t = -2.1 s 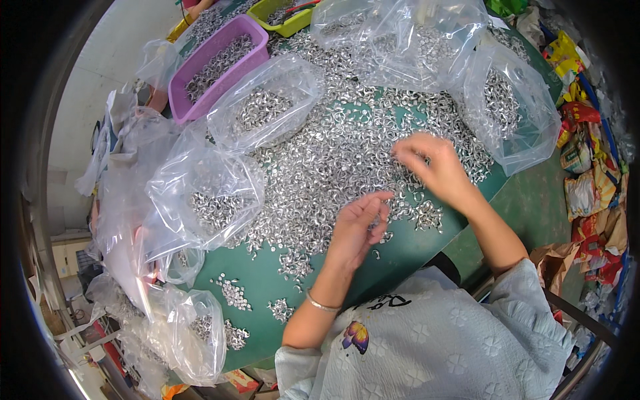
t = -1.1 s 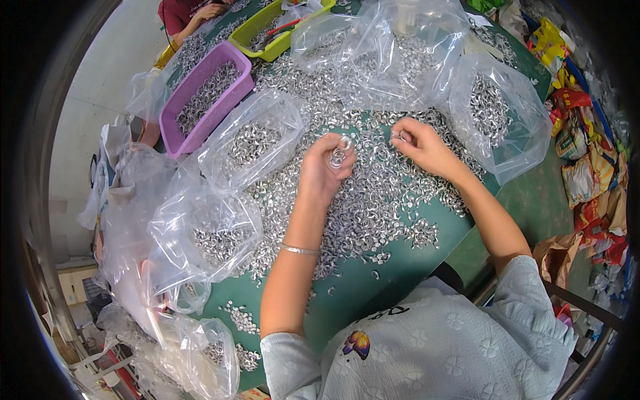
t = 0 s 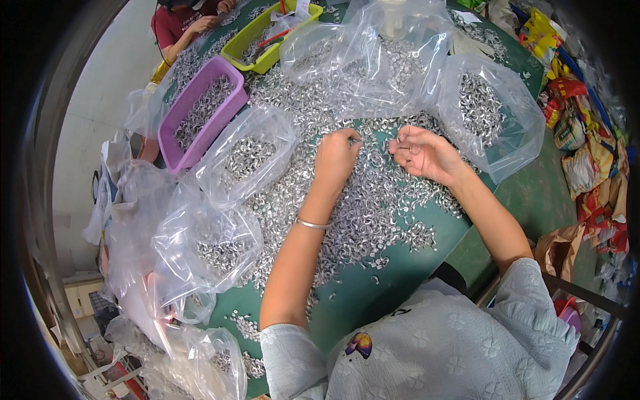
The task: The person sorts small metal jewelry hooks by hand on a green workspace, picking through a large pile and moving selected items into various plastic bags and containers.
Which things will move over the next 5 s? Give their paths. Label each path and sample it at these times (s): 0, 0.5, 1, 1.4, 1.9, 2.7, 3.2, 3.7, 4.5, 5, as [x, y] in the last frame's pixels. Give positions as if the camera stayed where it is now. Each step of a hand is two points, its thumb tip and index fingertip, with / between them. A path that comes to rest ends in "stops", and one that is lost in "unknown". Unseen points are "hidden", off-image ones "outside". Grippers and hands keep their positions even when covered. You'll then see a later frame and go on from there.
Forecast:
bunch of silver ring hooks: hidden hidden [338, 211] [367, 234] [363, 238] [370, 244] [375, 244] [378, 244] [380, 240] [379, 259]
left hand: [357, 144]/[354, 137] [337, 149]/[338, 141] [341, 186]/[350, 180] [357, 213]/[375, 205] [361, 215]/[372, 214] [364, 222]/[382, 211] [356, 219]/[384, 203] [347, 218]/[384, 200] [363, 219]/[377, 201] [380, 241]/[385, 228]
right hand: [405, 128]/[404, 136] [365, 146]/[367, 144] [390, 136]/[391, 139] [362, 193]/[366, 209] [375, 170]/[381, 166] [397, 168]/[387, 164] [430, 167]/[413, 163] [424, 177]/[414, 171] [402, 174]/[394, 178] [412, 180]/[407, 171]

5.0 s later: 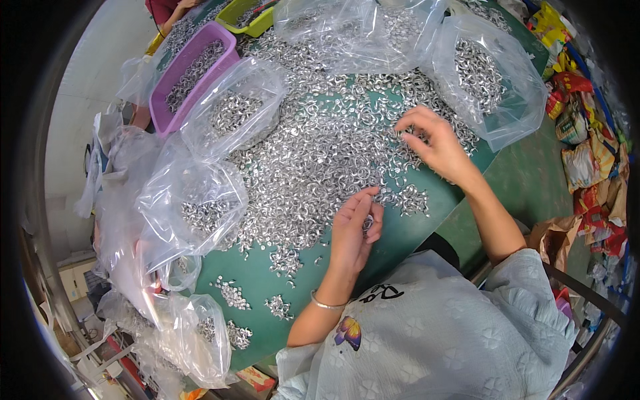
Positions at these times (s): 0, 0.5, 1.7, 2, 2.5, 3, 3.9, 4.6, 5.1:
bunch of silver ring hooks: [368, 222] hidden [372, 233] [370, 237] [348, 241] hidden hidden [323, 244] [303, 245]
left hand: [369, 203]/[376, 190] [391, 161]/[385, 159] [359, 200]/[380, 205] [365, 214]/[374, 214] [344, 216]/[357, 217] [355, 197]/[347, 191] [358, 195]/[364, 194] [308, 215]/[315, 231] [294, 224]/[297, 212]
right hand: [406, 141]/[401, 131] [417, 135]/[418, 134] [380, 221]/[368, 222] [383, 219]/[374, 220] [373, 189]/[372, 182] [388, 158]/[385, 157] [392, 173]/[388, 164] [318, 203]/[296, 176] [370, 223]/[362, 215]

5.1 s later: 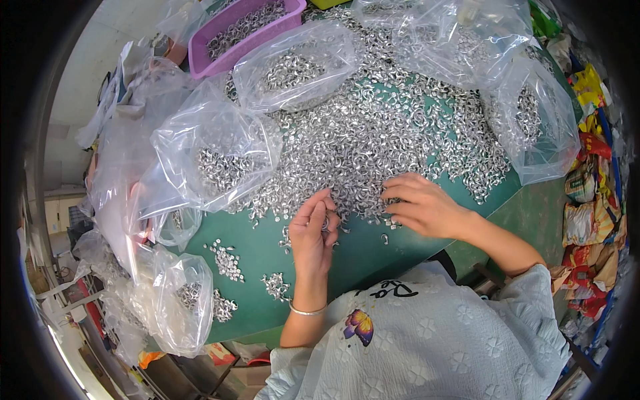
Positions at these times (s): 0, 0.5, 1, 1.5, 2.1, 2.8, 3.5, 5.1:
bunch of silver ring hooks: [325, 226] [340, 233] [355, 240] [369, 246] [341, 254] [324, 249] [323, 249] hidden
left hand: [321, 203]/[327, 191] [334, 181]/[335, 176] [330, 194]/[339, 189] [368, 218]/[385, 231] [346, 235]/[357, 226] [323, 223]/[335, 216] [316, 224]/[331, 220] [332, 201]/[328, 187]
right hand: [397, 220]/[392, 211] [368, 168]/[371, 158] [405, 151]/[413, 149] [378, 208]/[383, 201] [343, 208]/[325, 191] [343, 155]/[330, 150] [399, 150]/[392, 145] [425, 169]/[422, 163]

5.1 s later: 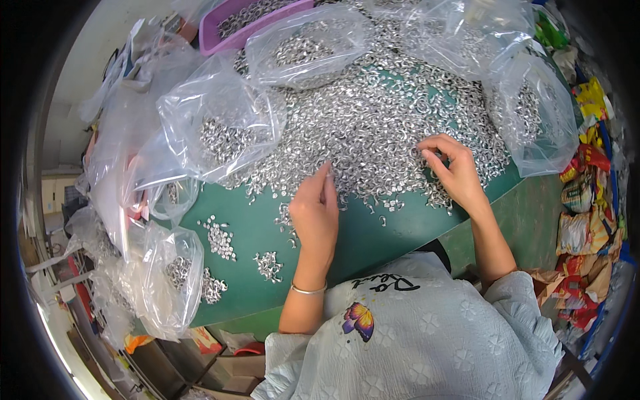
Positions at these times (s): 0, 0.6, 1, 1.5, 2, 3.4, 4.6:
bunch of silver ring hooks: hidden [407, 183] [432, 177] [426, 176] [419, 175] [418, 168] [430, 100]
left hand: [332, 180]/[328, 166] [396, 159]/[407, 143] [389, 163]/[397, 136] [428, 210]/[429, 189] [416, 212]/[420, 194] [408, 175]/[419, 163] [344, 159]/[351, 146]
right hand: [426, 154]/[423, 148] [430, 164]/[407, 153] [445, 157]/[426, 145] [440, 155]/[417, 140] [439, 156]/[407, 139] [427, 152]/[408, 149] [426, 76]/[415, 78]

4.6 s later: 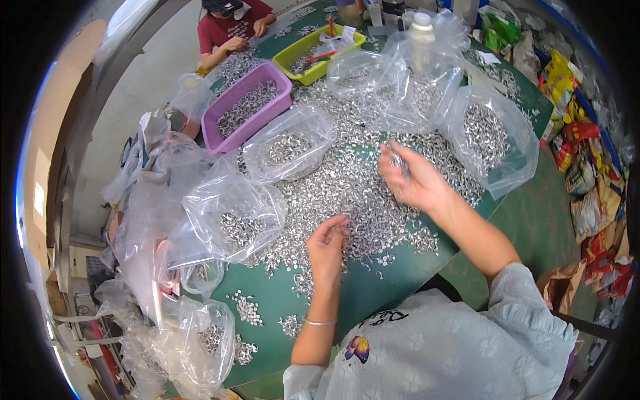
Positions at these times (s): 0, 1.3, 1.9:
left hand: [340, 228]/[344, 217] [335, 236]/[335, 220] [365, 236]/[372, 221]
right hand: [391, 143]/[382, 148] [377, 225]/[375, 223] [386, 194]/[388, 191]

